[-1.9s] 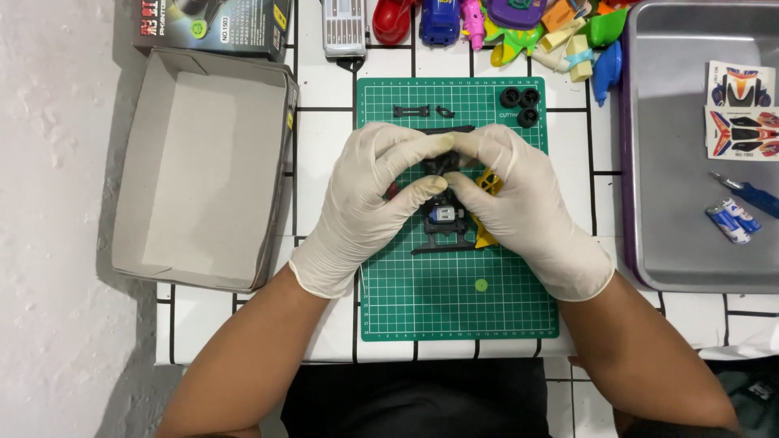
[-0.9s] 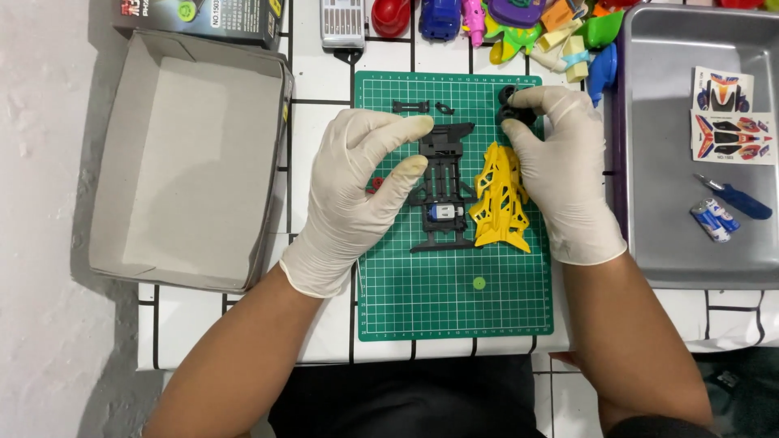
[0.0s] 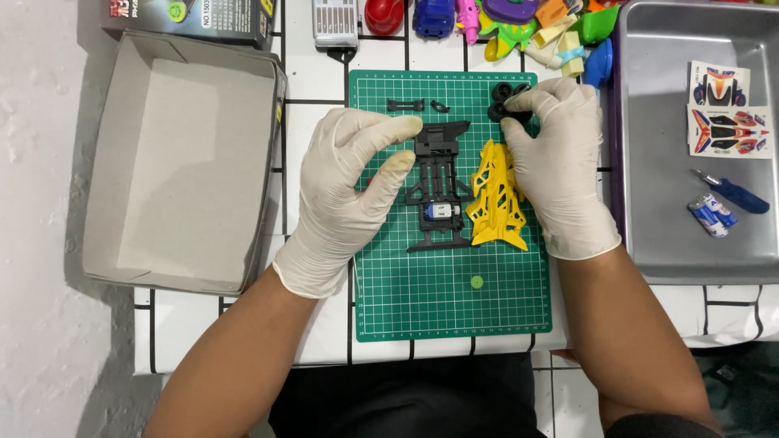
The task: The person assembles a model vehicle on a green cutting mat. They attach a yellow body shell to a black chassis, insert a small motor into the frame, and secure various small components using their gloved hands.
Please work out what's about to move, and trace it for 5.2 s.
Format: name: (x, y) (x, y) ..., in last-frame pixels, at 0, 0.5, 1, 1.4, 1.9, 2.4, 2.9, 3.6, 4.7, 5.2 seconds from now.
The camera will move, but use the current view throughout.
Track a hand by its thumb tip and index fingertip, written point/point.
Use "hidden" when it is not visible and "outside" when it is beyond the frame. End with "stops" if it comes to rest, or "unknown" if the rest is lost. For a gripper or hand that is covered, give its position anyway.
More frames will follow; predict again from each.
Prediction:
black wheel: (502, 92) (502, 92) (502, 92) (502, 92) (502, 92) (502, 92) (502, 92) (502, 92) (441, 141) (435, 158)
thin metal axle: (357, 280) (357, 280) hidden hidden hidden (444, 165) hidden hidden (462, 158) (465, 163)
left hand: (407, 151)/(413, 124) (367, 125)/(371, 93) (354, 121)/(363, 91) (355, 124)/(364, 97) (352, 125)/(375, 108) (429, 153)/(425, 159) (447, 152)/(448, 131) (482, 89)/(506, 66) (442, 152)/(442, 126) (445, 171)/(443, 134)
right hand: (506, 117)/(510, 106) (525, 120)/(517, 112) (342, 291)/(376, 275) (374, 271)/(389, 281) (427, 230)/(437, 242) (462, 172)/(462, 154) (588, 88)/(581, 88) (566, 92)/(554, 107) (478, 165)/(478, 165) (489, 166)/(483, 160)

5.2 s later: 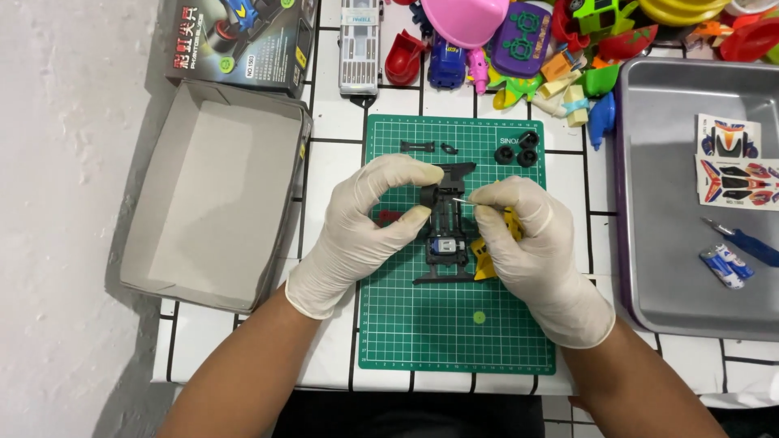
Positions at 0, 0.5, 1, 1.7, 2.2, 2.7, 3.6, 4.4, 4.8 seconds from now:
black wheel: (428, 196) (430, 195) (430, 196) (433, 202) (437, 206) (428, 185) (514, 118) (500, 137) (498, 138)
thin metal axle: (463, 201) (453, 204) (451, 204) (452, 209) (454, 211) (466, 187) (530, 108) (513, 124) (514, 125)
left hand: (439, 208)/(436, 175) (436, 201)/(443, 171) (437, 204)/(444, 174) (441, 212)/(444, 180) (445, 218)/(449, 185) (434, 194)/(433, 163) (396, 182)/(396, 142) (392, 177)/(394, 140) (391, 176)/(395, 140)
right hand: (483, 204)/(477, 199) (474, 209)/(461, 200) (472, 209)/(461, 201) (475, 208)/(458, 211) (474, 212)/(458, 214) (483, 189)/(481, 179) (551, 92)/(545, 90) (527, 115)/(520, 102) (549, 114)/(531, 91)

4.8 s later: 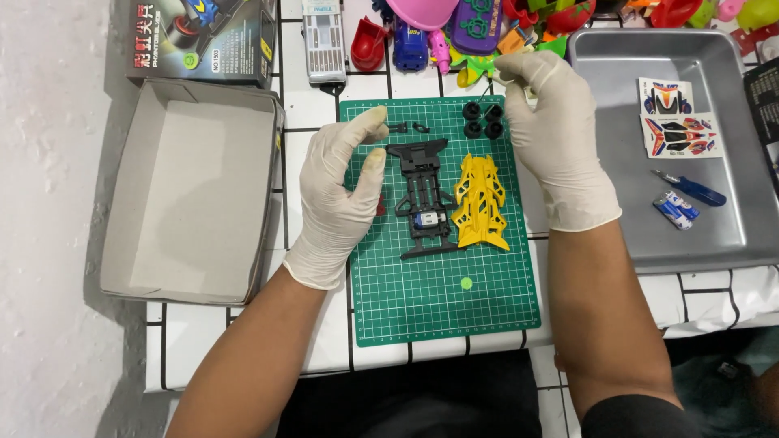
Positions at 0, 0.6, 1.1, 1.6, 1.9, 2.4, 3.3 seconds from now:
left hand: (379, 148)/(379, 113) (374, 147)/(374, 113) (372, 147)/(374, 114) (370, 149)/(373, 114) (369, 148)/(372, 113) (371, 149)/(373, 114) (414, 182)/(415, 139)
right hand: (515, 83)/(497, 63) (484, 108)/(497, 102) (483, 107)/(502, 108) (489, 89)/(498, 75) (491, 84)/(490, 87) (496, 82)/(494, 88) (492, 85)/(509, 52)

